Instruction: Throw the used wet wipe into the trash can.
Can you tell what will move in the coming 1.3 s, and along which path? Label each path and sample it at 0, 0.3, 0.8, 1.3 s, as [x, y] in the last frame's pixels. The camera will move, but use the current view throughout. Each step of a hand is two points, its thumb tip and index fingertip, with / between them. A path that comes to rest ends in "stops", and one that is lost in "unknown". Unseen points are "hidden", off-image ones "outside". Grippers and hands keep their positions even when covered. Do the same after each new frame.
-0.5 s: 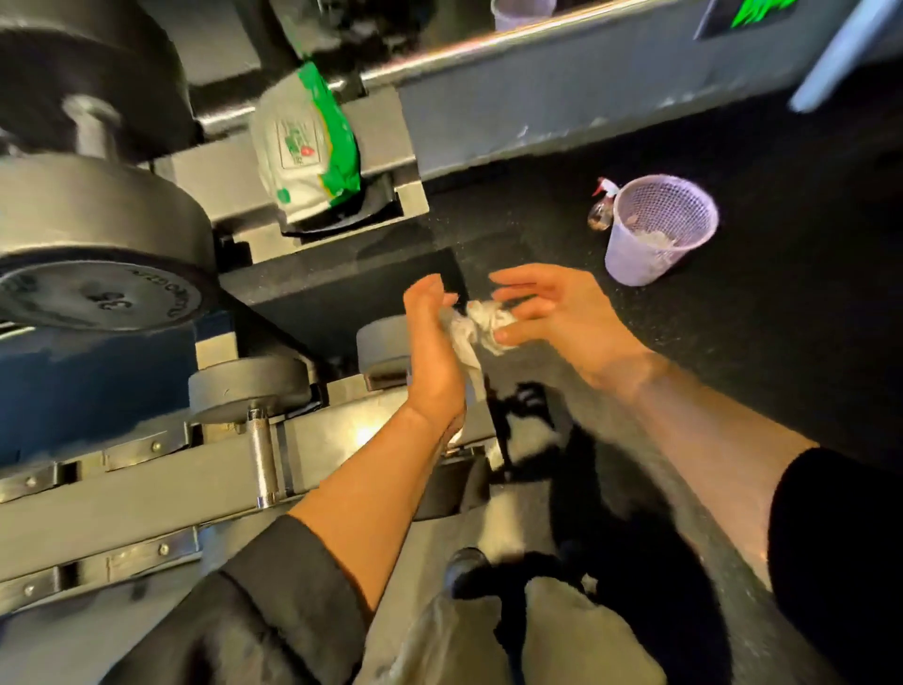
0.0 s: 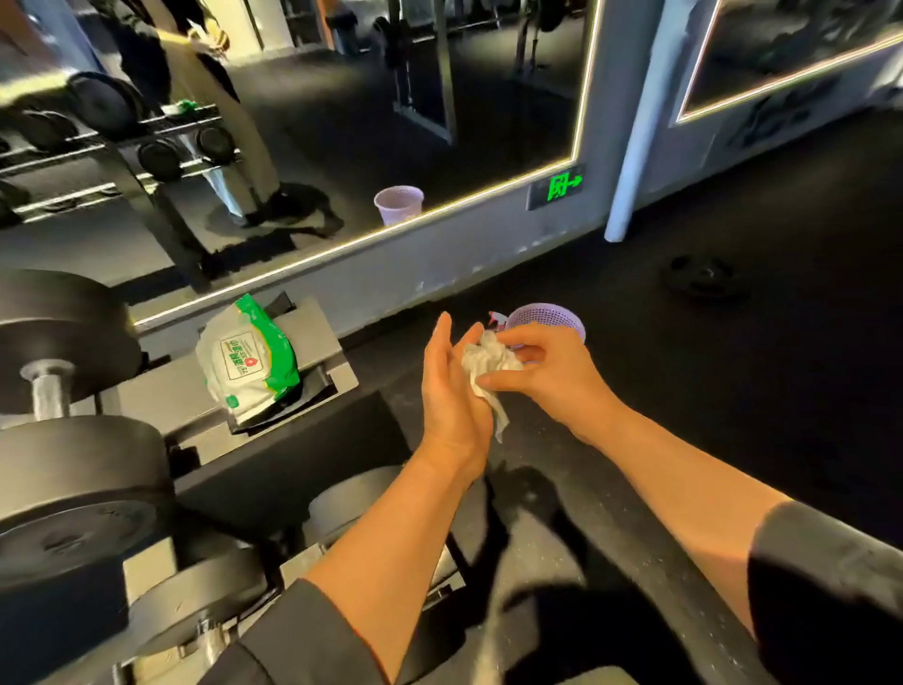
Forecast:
crumpled white wet wipe: [490, 367] [572, 297] [637, 213] [591, 209]
left hand: [454, 323]/[479, 313] [559, 267]/[539, 249] [637, 206]/[617, 179] [590, 210]/[579, 198]
right hand: [476, 384]/[481, 344] [559, 302]/[556, 270] [639, 210]/[638, 186] [598, 202]/[598, 200]

